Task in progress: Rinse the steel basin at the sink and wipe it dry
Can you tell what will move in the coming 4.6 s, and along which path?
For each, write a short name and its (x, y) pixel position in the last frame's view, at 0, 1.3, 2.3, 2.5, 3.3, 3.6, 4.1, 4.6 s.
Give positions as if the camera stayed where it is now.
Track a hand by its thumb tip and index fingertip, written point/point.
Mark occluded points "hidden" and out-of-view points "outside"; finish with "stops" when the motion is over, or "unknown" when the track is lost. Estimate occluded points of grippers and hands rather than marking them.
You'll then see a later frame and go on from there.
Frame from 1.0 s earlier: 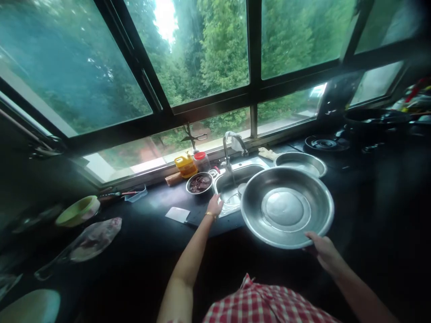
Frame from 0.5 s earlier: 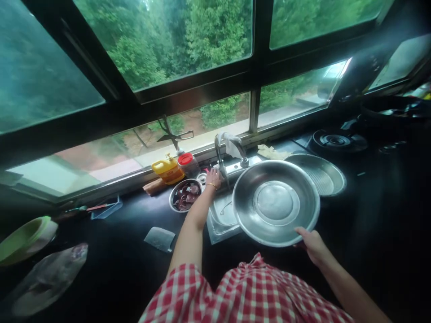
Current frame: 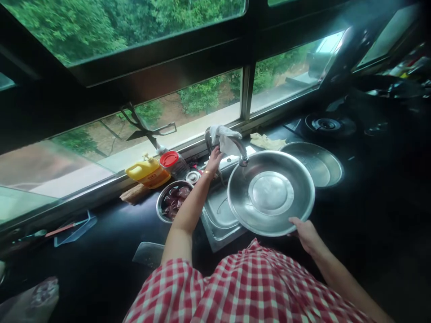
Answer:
large steel basin: (271, 193) (269, 187) (257, 188) (258, 190) (252, 203) (247, 206) (257, 196) (255, 180)
white wiping cloth: (224, 138) (207, 226) (197, 234) stops
left hand: (222, 154)/(219, 147) (202, 230)/(203, 226) (271, 224)/(274, 219) (244, 214)/(244, 208) (253, 200)/(253, 192) (273, 216)/(272, 204) (244, 189)/(248, 181) (266, 210)/(269, 203)
right hand: (287, 219)/(288, 224) (284, 216)/(284, 213) (274, 212)/(275, 210) (276, 217)/(277, 214) (276, 226)/(275, 225) (272, 229)/(271, 227) (284, 214)/(282, 207) (277, 189)/(280, 173)

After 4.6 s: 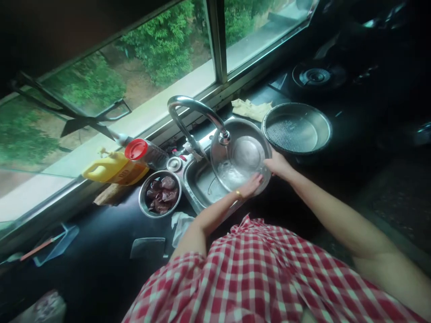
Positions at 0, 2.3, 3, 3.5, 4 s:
large steel basin: (241, 157) (234, 198) (232, 193) (236, 193) (234, 185)
left hand: (255, 185)/(257, 176) (259, 164)/(257, 154) (241, 174)/(237, 164) (223, 213)/(223, 205) (263, 182)/(260, 172)
right hand: (265, 164)/(267, 146) (271, 186)/(267, 168) (265, 188)/(267, 170) (274, 187)/(271, 173) (269, 187)/(269, 174)

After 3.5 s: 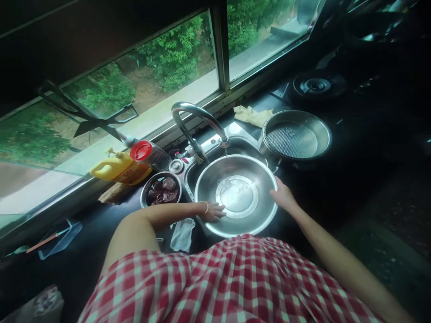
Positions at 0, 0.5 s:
left hand: (222, 215)/(223, 208) (263, 187)/(260, 176)

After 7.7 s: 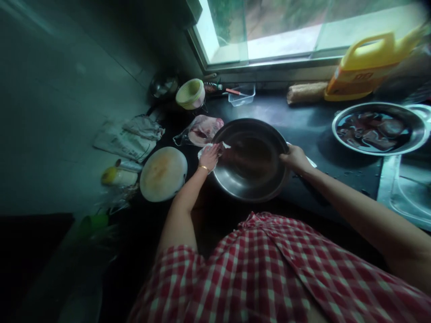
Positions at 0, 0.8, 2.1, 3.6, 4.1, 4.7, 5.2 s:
large steel basin: (250, 160) (252, 182) (250, 178) (253, 172) (252, 166) (254, 162) (258, 152)
white wiping cloth: (213, 150) (233, 141) (234, 188) (276, 182) (247, 162) (234, 147) (277, 163)
left hand: (219, 160)/(221, 153) (233, 150)/(233, 141) (241, 192)/(241, 185) (282, 192)/(284, 190) (262, 171)/(258, 164) (245, 155)/(239, 147) (280, 168)/(280, 170)
right hand: (281, 156)/(277, 153) (280, 169)/(276, 167) (279, 165)/(273, 161) (289, 166)/(286, 163) (287, 164)/(284, 161) (288, 162)/(286, 159) (295, 148)/(292, 156)

